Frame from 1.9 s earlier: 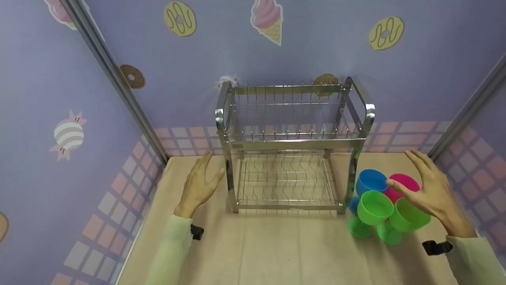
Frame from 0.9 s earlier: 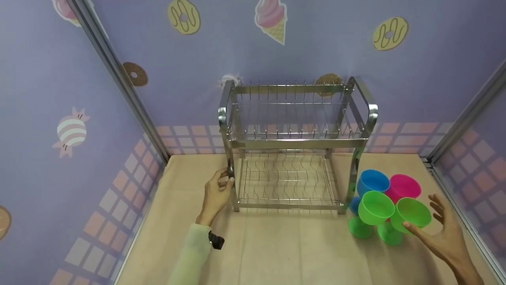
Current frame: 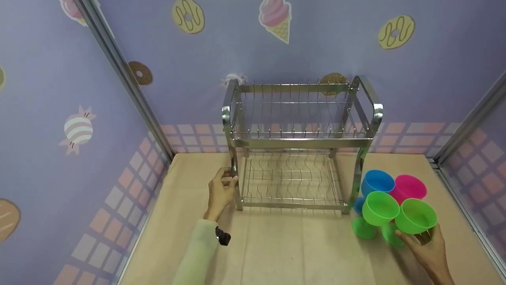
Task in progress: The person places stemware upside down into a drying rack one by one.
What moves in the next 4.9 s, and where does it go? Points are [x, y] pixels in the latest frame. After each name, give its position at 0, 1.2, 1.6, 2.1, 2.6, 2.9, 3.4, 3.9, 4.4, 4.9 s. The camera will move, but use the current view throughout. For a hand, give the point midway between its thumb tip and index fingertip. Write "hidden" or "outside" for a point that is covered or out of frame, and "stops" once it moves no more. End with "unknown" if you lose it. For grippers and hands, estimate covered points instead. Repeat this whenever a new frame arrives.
green plastic goblet: [411, 221] [423, 214] [430, 203] [405, 192] [376, 190] [363, 188] [349, 187] [332, 186] [322, 188] [319, 186]
left hand: [233, 171] [233, 172] [232, 169] [239, 168] [255, 177] [265, 180] [279, 180] [299, 180] [304, 183] [300, 181]
right hand: [406, 217] [419, 212] [425, 202] [403, 191] [375, 189] [365, 188] [349, 187] [330, 185] [321, 187] [324, 190]

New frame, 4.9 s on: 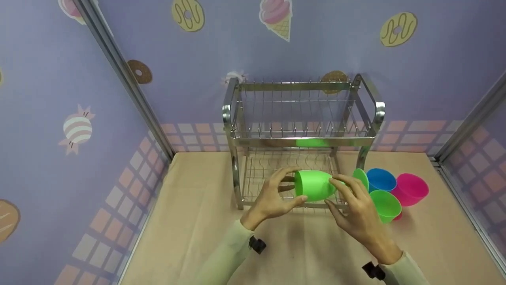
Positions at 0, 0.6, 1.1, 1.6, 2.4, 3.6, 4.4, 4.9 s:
green plastic goblet: [321, 185] [323, 183] [327, 185] [329, 182] [340, 159] [351, 82] [346, 85] [344, 91]
left hand: [301, 180] [298, 182] [303, 186] [290, 179] [230, 165] [234, 166] stops
right hand: [325, 189] [332, 188] [330, 181] [333, 178] [340, 155] [349, 76] [343, 78] [339, 85]

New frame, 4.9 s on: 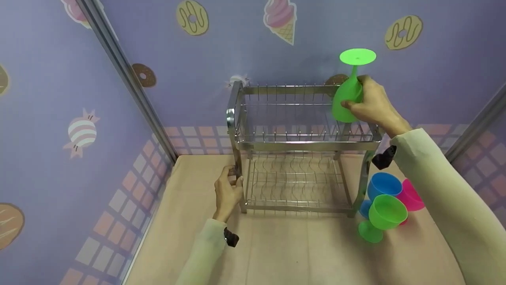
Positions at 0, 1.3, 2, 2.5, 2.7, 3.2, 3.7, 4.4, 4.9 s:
right hand: [344, 88] [355, 92] [383, 115] [398, 141] [401, 153] [403, 181] [405, 202] [398, 213] [385, 214]

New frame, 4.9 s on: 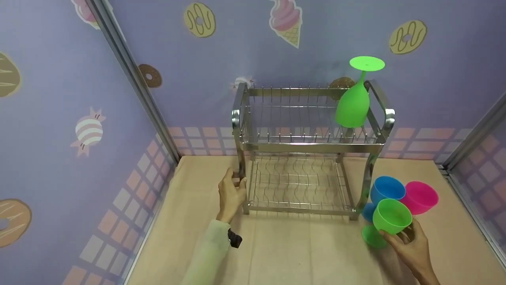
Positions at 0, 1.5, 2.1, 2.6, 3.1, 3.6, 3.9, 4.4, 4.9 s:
green plastic goblet: [389, 220] [383, 221] [366, 213] [349, 206] [331, 206] [330, 205] [329, 205] [329, 205] [325, 198]
left hand: [242, 174] [237, 174] [255, 182] [285, 193] [306, 198] [312, 199] [313, 200] [310, 199] [301, 195]
right hand: [388, 217] [379, 217] [363, 211] [348, 204] [330, 203] [329, 203] [328, 203] [331, 204] [334, 207]

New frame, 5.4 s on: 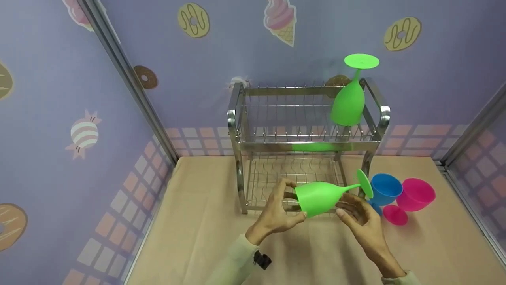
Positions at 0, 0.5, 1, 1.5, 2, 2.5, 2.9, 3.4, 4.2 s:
green plastic goblet: [323, 196] [327, 198] [329, 199] [330, 199] [333, 193] [336, 180] [336, 163] [332, 133] [321, 85]
left hand: [300, 198] [303, 199] [306, 200] [307, 200] [272, 186] [236, 180] [237, 180] [239, 180] [241, 181]
right hand: [337, 199] [332, 194] [332, 192] [332, 191] [336, 186] [335, 174] [334, 157] [328, 126] [316, 75]

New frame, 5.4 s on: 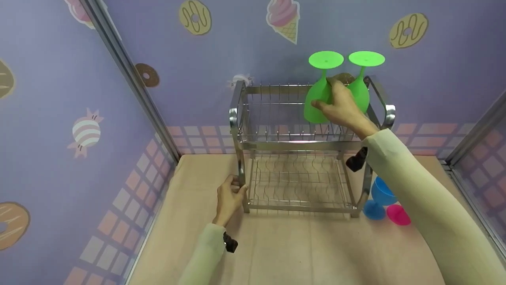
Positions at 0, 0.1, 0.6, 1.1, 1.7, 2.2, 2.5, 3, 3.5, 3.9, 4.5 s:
pink plastic goblet: [398, 213] [398, 213] [398, 213] [398, 213] [398, 213] [398, 213] [398, 213] [398, 213] [398, 213] [428, 208] [446, 213]
right hand: [317, 87] [316, 88] [316, 89] [322, 90] [365, 105] [417, 135] [432, 153] [437, 182] [419, 197] [409, 193] [415, 195]

